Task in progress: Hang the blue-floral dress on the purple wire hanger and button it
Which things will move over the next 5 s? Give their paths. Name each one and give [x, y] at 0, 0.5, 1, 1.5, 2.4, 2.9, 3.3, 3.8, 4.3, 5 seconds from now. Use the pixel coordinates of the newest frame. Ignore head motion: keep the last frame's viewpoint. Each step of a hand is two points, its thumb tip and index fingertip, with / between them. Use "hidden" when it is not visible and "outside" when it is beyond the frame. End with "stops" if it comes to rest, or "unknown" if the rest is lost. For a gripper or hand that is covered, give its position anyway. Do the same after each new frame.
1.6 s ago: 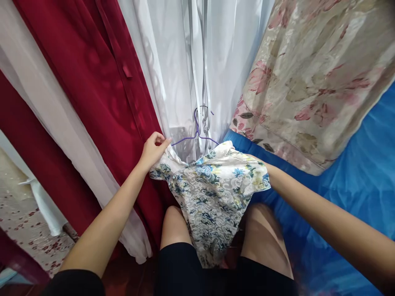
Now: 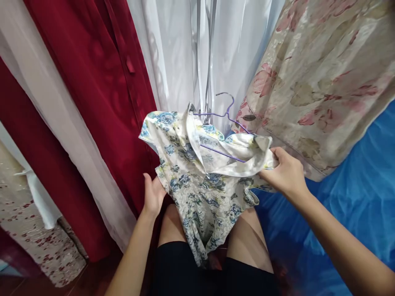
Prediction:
blue-floral dress: [204, 185] [209, 195] [208, 198] [212, 190] [215, 195] [210, 180] [220, 186] [236, 212] [227, 231] [228, 256]
purple wire hanger: [222, 136] [213, 154] [215, 152] stops
left hand: [153, 172]/[174, 169] [200, 219]/[195, 205] [191, 217]/[185, 207] [217, 221]/[217, 224] [207, 175]/[208, 165] [152, 145]/[154, 149] [170, 175]/[170, 179] [209, 195]/[211, 195] [231, 208]/[233, 212] [186, 224]/[182, 226]
right hand: [254, 166]/[263, 159] [263, 187]/[272, 172] [217, 213]/[220, 230] [216, 215]/[214, 229] [218, 159]/[214, 169] [208, 183]/[208, 195] [226, 191]/[222, 201] [263, 212]/[260, 220] [218, 234]/[211, 234] [260, 262]/[253, 253]

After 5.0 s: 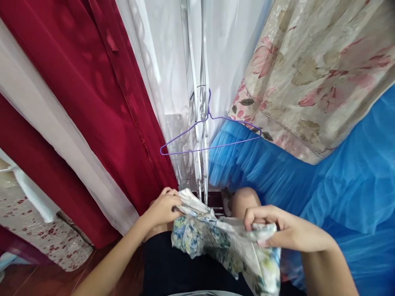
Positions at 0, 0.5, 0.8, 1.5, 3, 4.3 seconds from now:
blue-floral dress: [225, 238] [197, 179] [204, 191] [218, 200] [209, 189] [208, 183]
left hand: [184, 211]/[181, 213] [164, 154]/[162, 157] [170, 144]/[166, 152] [213, 233]/[211, 211] [176, 140]/[185, 137] [161, 137]/[162, 144]
right hand: [255, 243]/[249, 234] [225, 157]/[216, 146] [226, 164]/[217, 159] [223, 170]/[215, 165] [257, 158]/[281, 134] unknown

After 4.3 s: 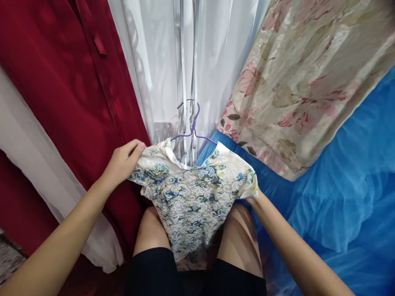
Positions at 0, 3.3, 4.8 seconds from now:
blue-floral dress: [193, 197] [174, 197] [176, 190]
purple wire hanger: [194, 150] [175, 151] [175, 151]

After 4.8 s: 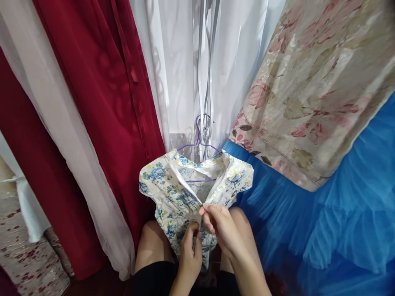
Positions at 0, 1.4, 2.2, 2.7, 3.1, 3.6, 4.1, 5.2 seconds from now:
blue-floral dress: [194, 197] [199, 193] [195, 198] [207, 193] [207, 210] [209, 233] [214, 246] [253, 252]
left hand: [202, 235]/[204, 232] [195, 166]/[196, 167] [166, 168]/[152, 156] [150, 172]/[152, 171] unknown
right hand: [203, 204]/[200, 216] [199, 173]/[197, 186] [198, 208]/[197, 219] [190, 215]/[191, 229] [208, 222]/[205, 236] [225, 230]/[218, 220] [210, 254]/[208, 252] [293, 211]/[283, 207]

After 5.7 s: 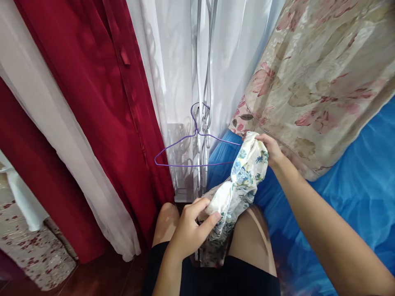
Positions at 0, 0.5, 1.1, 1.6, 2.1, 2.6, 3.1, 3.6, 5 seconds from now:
blue-floral dress: [233, 193] [210, 188] [206, 194] [204, 187] [200, 190] [204, 194] [202, 193] [196, 194] [147, 248]
purple wire hanger: [199, 150] [199, 150] [196, 153] [197, 150] [195, 149] [196, 150] [195, 151] [195, 151] [163, 194]
left hand: [220, 213]/[213, 221] [178, 192]/[173, 198] [160, 184]/[161, 181] [153, 161]/[160, 156] [168, 135]/[170, 133] [162, 145]/[165, 148] [163, 148]/[168, 145] [169, 148]/[172, 150] [205, 164]/[210, 161]
right hand: [258, 134]/[250, 143] [222, 144]/[221, 148] [222, 145]/[222, 149] [222, 145]/[216, 149] [230, 153]/[224, 158] [243, 168]/[234, 174] [240, 157]/[237, 150] [232, 150]/[229, 152] [226, 181]/[219, 189]

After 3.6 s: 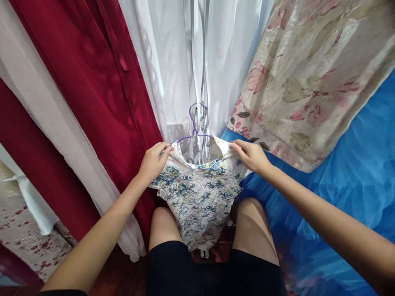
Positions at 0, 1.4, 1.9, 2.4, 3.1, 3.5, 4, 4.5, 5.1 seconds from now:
blue-floral dress: [199, 191] [157, 240] [213, 188] [207, 194] [206, 190] [207, 191] [211, 187] [211, 184] [208, 182]
purple wire hanger: [196, 150] [168, 190] [227, 133] [208, 152] [211, 150] stops
left hand: [171, 148]/[174, 149] [206, 161]/[211, 158] [159, 173]/[178, 169] unknown
right hand: [231, 147]/[229, 149] [227, 176]/[221, 185] [273, 152]/[268, 152] [259, 160]/[255, 158] [211, 195]/[220, 206] [223, 207]/[231, 225] [221, 214]/[224, 229] [222, 218]/[217, 231] [218, 158]/[214, 164]

